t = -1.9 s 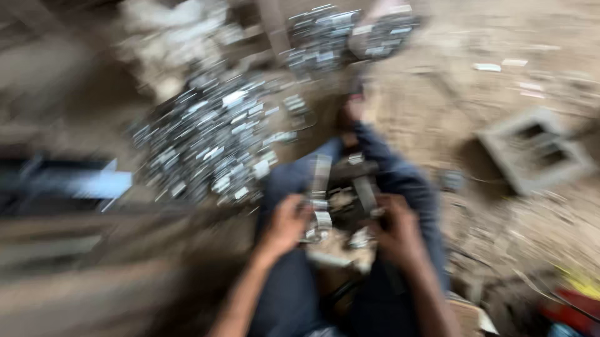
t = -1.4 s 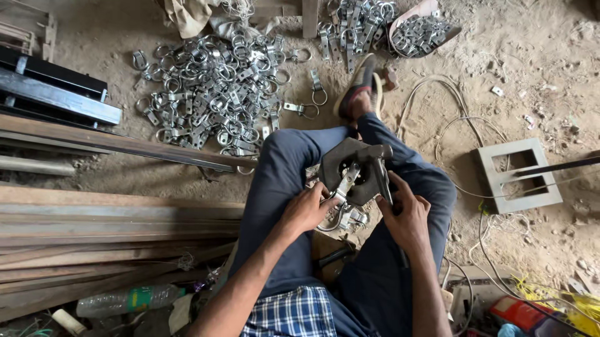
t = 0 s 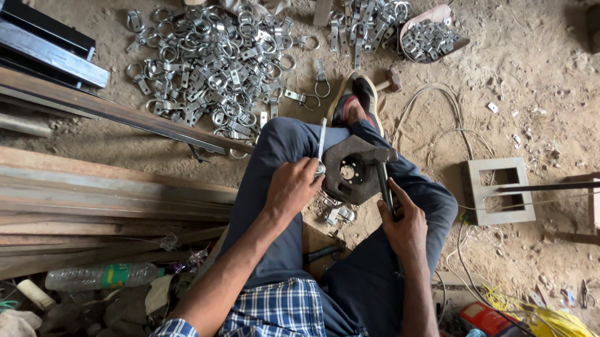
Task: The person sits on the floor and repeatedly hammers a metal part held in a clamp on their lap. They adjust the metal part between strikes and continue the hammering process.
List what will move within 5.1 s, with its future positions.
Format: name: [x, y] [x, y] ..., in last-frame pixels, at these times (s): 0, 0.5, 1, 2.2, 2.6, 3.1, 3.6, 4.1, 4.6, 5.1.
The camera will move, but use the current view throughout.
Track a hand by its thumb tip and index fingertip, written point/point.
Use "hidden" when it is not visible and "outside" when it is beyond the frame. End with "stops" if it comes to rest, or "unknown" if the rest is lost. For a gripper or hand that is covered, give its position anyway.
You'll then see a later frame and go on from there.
small hammer with dark metal handle: [382, 178] [384, 175] [372, 171] [378, 158] [357, 163] [384, 157] [355, 159] [366, 161] [438, 179] [406, 187]
silver metal strap with ring: [321, 154] [328, 161] [329, 162] [328, 161] [328, 164] [329, 164] [327, 159] [331, 159] [331, 161] [326, 151]
left hand: [324, 178]/[316, 167] [315, 181]/[319, 169] [315, 187]/[322, 172] [313, 183]/[309, 149] [309, 184]/[312, 150] [314, 184]/[312, 148] [306, 180]/[314, 157] [317, 186]/[317, 160] [321, 187]/[317, 161] [320, 165]/[318, 153]
right hand: [380, 205]/[392, 179] [385, 200]/[393, 179] [379, 197]/[381, 170] [373, 188]/[383, 164] [358, 192]/[364, 165] [376, 189]/[387, 163] [358, 186]/[362, 159] [360, 191]/[369, 166] [423, 195]/[440, 179] [403, 204]/[414, 188]

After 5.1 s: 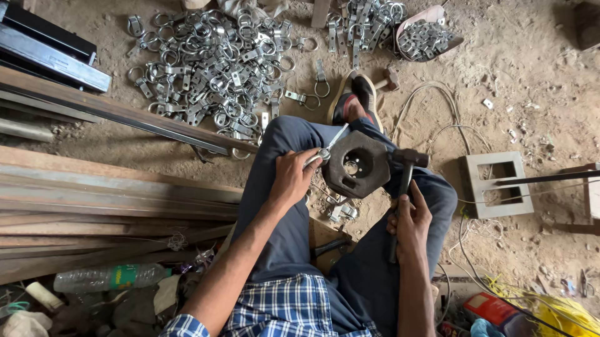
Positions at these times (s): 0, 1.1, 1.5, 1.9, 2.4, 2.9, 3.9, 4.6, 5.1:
small hammer with dark metal handle: [406, 181] [402, 179] [401, 179] [403, 169] [389, 169] [391, 162] [386, 157] [376, 153] [358, 163]
silver metal strap with ring: [327, 148] [342, 158] [325, 158] [304, 169] [332, 154] [323, 164] stops
left hand: [322, 161]/[320, 150] [340, 191]/[336, 156] [318, 193]/[308, 152] [308, 194]/[308, 157] [325, 184]/[324, 148] [308, 195]/[304, 155] [310, 189]/[301, 153] [310, 191]/[301, 156] [313, 195]/[301, 160]
right hand: [404, 197]/[414, 181] [399, 195]/[411, 179] [398, 194]/[409, 179] [396, 192]/[411, 173] [387, 194]/[399, 174] [388, 191]/[400, 168] [378, 189]/[392, 166] [375, 184]/[384, 159] [358, 193]/[364, 167]

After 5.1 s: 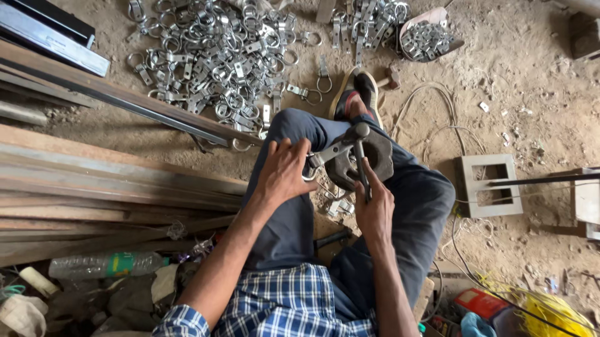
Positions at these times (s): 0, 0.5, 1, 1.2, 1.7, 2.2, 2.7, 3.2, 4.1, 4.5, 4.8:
small hammer with dark metal handle: [360, 154] [397, 149] [386, 165] [429, 170] [412, 172] [404, 172] stops
left hand: [313, 184]/[302, 149] [312, 182]/[303, 147] [312, 179]/[305, 140] [311, 177]/[307, 142] [312, 176]/[310, 142] [313, 176]/[312, 141] [310, 173]/[312, 140] [304, 175]/[306, 142] [316, 173]/[317, 142] [321, 166]/[317, 143] [318, 166]/[316, 145]
right hand: [359, 184]/[366, 158] [381, 180]/[396, 159] [388, 187]/[395, 168] [422, 185]/[433, 169] [409, 182]/[412, 169] [394, 181]/[408, 170] [392, 181]/[406, 171] [395, 182]/[411, 171] [390, 180]/[404, 168] [394, 181]/[409, 168] [394, 183]/[410, 169]

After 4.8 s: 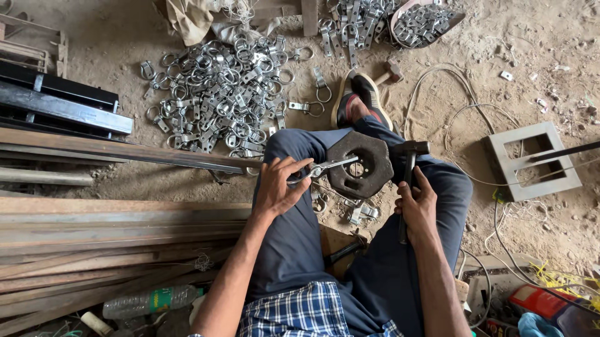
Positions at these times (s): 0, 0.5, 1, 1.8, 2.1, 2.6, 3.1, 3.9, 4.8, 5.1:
small hammer with dark metal handle: [409, 170] [409, 171] [410, 168] [347, 167] [348, 168] [348, 163] [357, 155] [357, 162] [357, 169] [369, 164]
left hand: [311, 182]/[310, 160] [309, 180]/[309, 157] [316, 184]/[309, 154] [321, 187]/[301, 146] [321, 188]/[303, 147] [324, 185]/[303, 142] [323, 183]/[302, 139] [324, 183]/[305, 141] [324, 183]/[308, 153] [326, 182]/[309, 151]
right hand: [400, 183]/[416, 166] [400, 183]/[417, 167] [397, 188]/[417, 166] [352, 201]/[351, 172] [355, 202]/[356, 173] [356, 190]/[357, 163] [362, 185]/[367, 161] [362, 189]/[368, 165] [363, 195]/[365, 173] [370, 195]/[375, 171]

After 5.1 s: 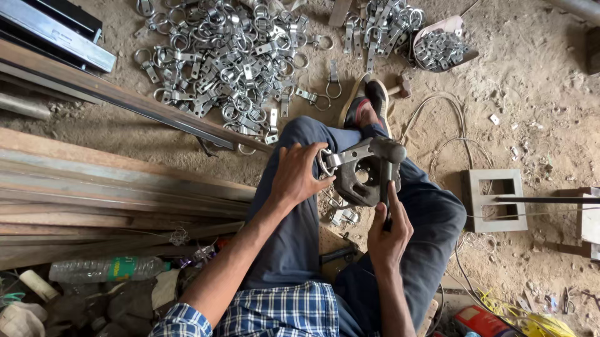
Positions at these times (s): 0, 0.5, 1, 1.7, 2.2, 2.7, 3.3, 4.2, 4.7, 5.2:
small hammer with dark metal handle: [387, 172] [366, 171] [407, 172] [388, 170] [350, 179] [389, 171] [359, 176] [369, 170] [397, 172] [395, 170]
left hand: [333, 180]/[323, 144] [334, 178]/[323, 142] [333, 178]/[321, 142] [332, 178]/[322, 141] [333, 176]/[321, 141] [332, 175]/[321, 141] [330, 176]/[319, 142] [328, 179]/[316, 142] [326, 163]/[312, 139] [327, 156]/[312, 138]
right hand: [381, 202]/[392, 180] [368, 198]/[374, 175] [389, 203]/[410, 178] [383, 200]/[396, 177] [356, 209]/[360, 181] [380, 200]/[396, 177] [361, 204]/[369, 179] [368, 199]/[379, 178] [386, 197]/[404, 177] [385, 196]/[401, 176]

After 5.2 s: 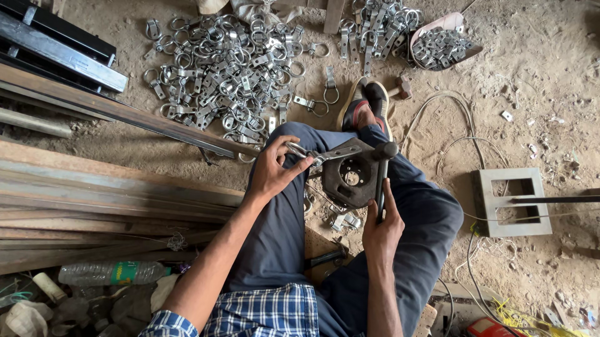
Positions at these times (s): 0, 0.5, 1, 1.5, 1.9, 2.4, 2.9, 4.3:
silver metal strap with ring: [323, 156] [324, 150] [331, 169] [328, 165] stops
left hand: [310, 161]/[299, 144] [309, 161]/[292, 163] [316, 177]/[306, 166] [310, 157]/[297, 166] [299, 158]/[298, 144] [293, 162]/[297, 146] [283, 155]/[288, 148] [306, 185]/[297, 170]

